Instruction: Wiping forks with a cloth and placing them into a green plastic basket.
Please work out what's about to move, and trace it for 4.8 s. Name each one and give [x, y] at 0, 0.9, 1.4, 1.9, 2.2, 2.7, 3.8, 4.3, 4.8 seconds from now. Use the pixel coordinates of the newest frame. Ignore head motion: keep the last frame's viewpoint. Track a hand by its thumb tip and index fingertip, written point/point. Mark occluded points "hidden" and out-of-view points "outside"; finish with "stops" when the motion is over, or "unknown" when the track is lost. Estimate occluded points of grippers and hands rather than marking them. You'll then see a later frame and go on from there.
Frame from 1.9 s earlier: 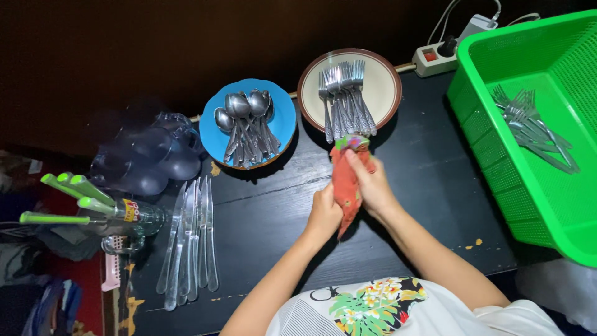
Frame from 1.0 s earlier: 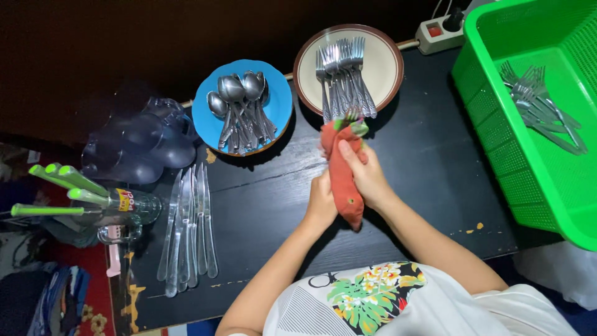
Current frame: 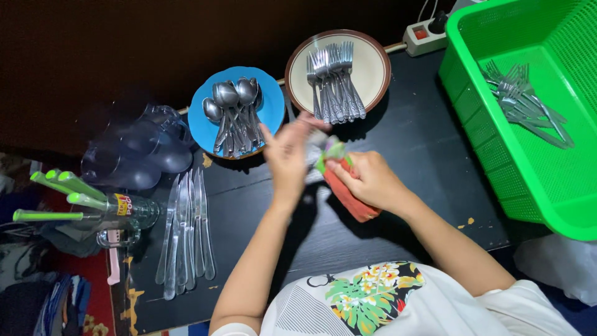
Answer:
orange cloth with green and purple trim: [347, 189] outside [543, 117] [460, 137] [371, 158] [350, 163] [353, 170] [342, 166] [363, 199]
metal fork: [319, 140] [326, 71] hidden hidden hidden hidden hidden hidden hidden
metal fork: hidden hidden hidden hidden [349, 131] hidden hidden hidden [314, 145]
left hand: [304, 126]/[321, 127] [323, 32]/[318, 20] [326, 146]/[327, 130] [325, 159]/[321, 140] [336, 168]/[334, 160] [340, 180]/[351, 186] [349, 179]/[353, 181] [317, 148]/[317, 133] [305, 130]/[326, 130]
right hand: [331, 165]/[338, 168] outside [518, 92]/[531, 74] unknown

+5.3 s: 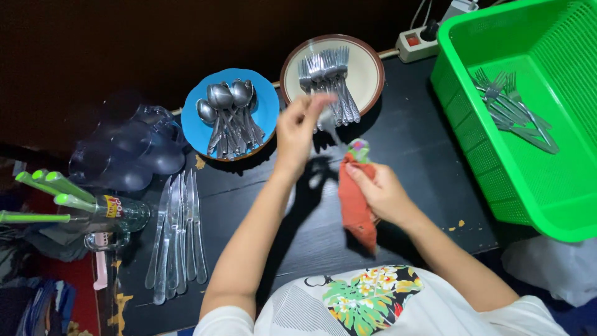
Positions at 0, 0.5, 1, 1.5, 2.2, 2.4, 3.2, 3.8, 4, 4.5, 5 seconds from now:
orange cloth with green and purple trim: [355, 198] [565, 203] [536, 117] [581, 70] [346, 143] [326, 161] [331, 172] [333, 168] [331, 165] [358, 211] [366, 202]
metal fork: [330, 128] [328, 87] hidden hidden hidden hidden hidden hidden hidden hidden hidden
metal fork: hidden hidden hidden hidden [332, 190] hidden hidden hidden hidden [310, 151] [334, 123]
left hand: [323, 101]/[335, 102] [328, 45]/[322, 29] [324, 123]/[328, 112] [296, 158]/[302, 149] [322, 174]/[334, 185] [333, 185]/[338, 189] [336, 188]/[340, 180] [333, 180]/[337, 178] [313, 152]/[314, 133] [295, 129]/[320, 130] [305, 65]/[323, 70]
right hand: [351, 172]/[348, 182] outside/[596, 171] [516, 90]/[526, 72] [525, 142]/[540, 114] [368, 118]/[345, 112] [335, 139]/[331, 131] [340, 136]/[332, 135] [335, 147]/[329, 137] [330, 149]/[328, 152] [325, 174]/[318, 192] [358, 171]/[349, 182]

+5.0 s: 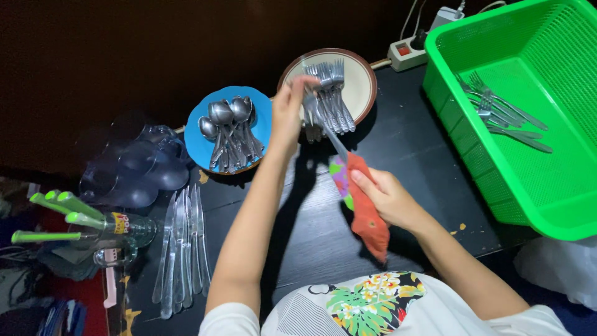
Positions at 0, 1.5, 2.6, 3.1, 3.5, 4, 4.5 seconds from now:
orange cloth with green and purple trim: [364, 207] hidden [320, 161] [322, 163] [324, 167] [322, 173] [332, 206]
metal fork: hidden hidden hidden hidden hidden [337, 141] [303, 159]
left hand: [300, 79]/[317, 83] [326, 175]/[327, 162] [325, 185]/[330, 198] [327, 189]/[330, 201] [329, 190]/[332, 202] [329, 187]/[333, 189] [296, 133]/[313, 128]

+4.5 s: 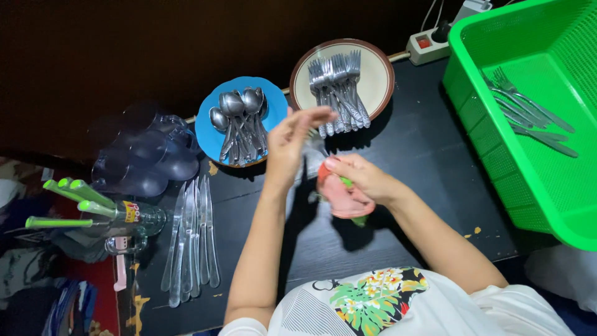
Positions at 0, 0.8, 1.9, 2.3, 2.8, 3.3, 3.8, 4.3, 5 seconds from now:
orange cloth with green and purple trim: [344, 196] [334, 200] [366, 142] [371, 140] [532, 129] outside [524, 114] [593, 51] [365, 145]
metal fork: [318, 147] [300, 153] [358, 127] [360, 126] [323, 80] [336, 77] hidden hidden hidden
metal fork: hidden hidden hidden hidden hidden hidden hidden [564, 70] [354, 170]
left hand: [313, 120]/[330, 116] [272, 113]/[293, 116] [351, 149]/[344, 136] [359, 148]/[349, 137] [323, 66]/[317, 58] [332, 74]/[322, 54] [330, 81]/[325, 67] [359, 144]/[368, 136] [351, 179]/[357, 195]
right hand: [331, 163]/[326, 177] [326, 174]/[326, 185] [359, 134]/[358, 133] [361, 132]/[364, 124] [556, 121]/[536, 136] outside [514, 113]/[529, 105] [580, 81]/[581, 78] [367, 126]/[361, 123]

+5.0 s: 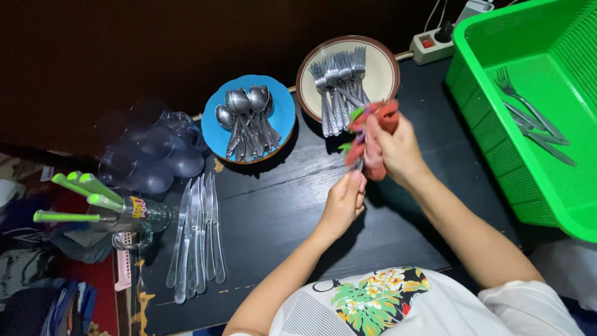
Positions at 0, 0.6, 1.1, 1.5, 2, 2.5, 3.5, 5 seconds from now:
orange cloth with green and purple trim: [370, 138] [380, 121] [356, 137] [341, 162] [340, 169] [373, 131] [398, 112] [581, 99]
metal fork: [359, 163] [360, 159] [341, 141] [324, 127] [316, 133] [350, 83] [374, 76] [375, 82]
left hand: [355, 173]/[362, 189] [352, 176]/[354, 192] [348, 175]/[352, 189] [320, 133]/[323, 116] [301, 117]/[314, 114] [307, 60]/[314, 52] [311, 115]/[321, 101] [390, 124]/[391, 102]
right hand: [373, 119]/[367, 116] [380, 106]/[382, 100] [366, 120]/[360, 124] [336, 149]/[338, 162] [332, 159]/[330, 167] [367, 108]/[359, 123] [395, 91]/[388, 97] [567, 96]/[568, 81]

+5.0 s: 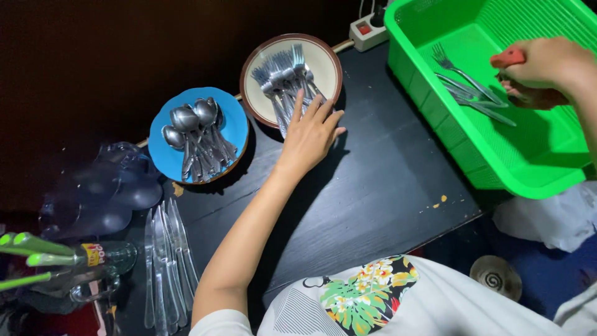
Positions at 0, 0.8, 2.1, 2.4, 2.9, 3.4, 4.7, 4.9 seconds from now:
orange cloth with green and purple trim: [518, 75] [403, 152] [309, 156] [323, 141] [323, 149] [305, 180] [337, 171] [393, 189]
metal fork: [465, 76] [401, 127] hidden hidden hidden [281, 153] [293, 114] [294, 100]
left hand: [345, 131]/[341, 109] [332, 182]/[332, 162] [311, 182]/[315, 177] [313, 180]/[318, 182] [302, 169]/[310, 175] [271, 145]/[279, 137] [252, 77]/[268, 76] [265, 48]/[276, 49]
right hand: [505, 73]/[504, 59] [395, 171]/[385, 136] [316, 140]/[311, 147] [325, 133]/[320, 145] [333, 122]/[324, 115] [291, 175]/[298, 182] [318, 161]/[309, 169] [373, 183]/[359, 178]

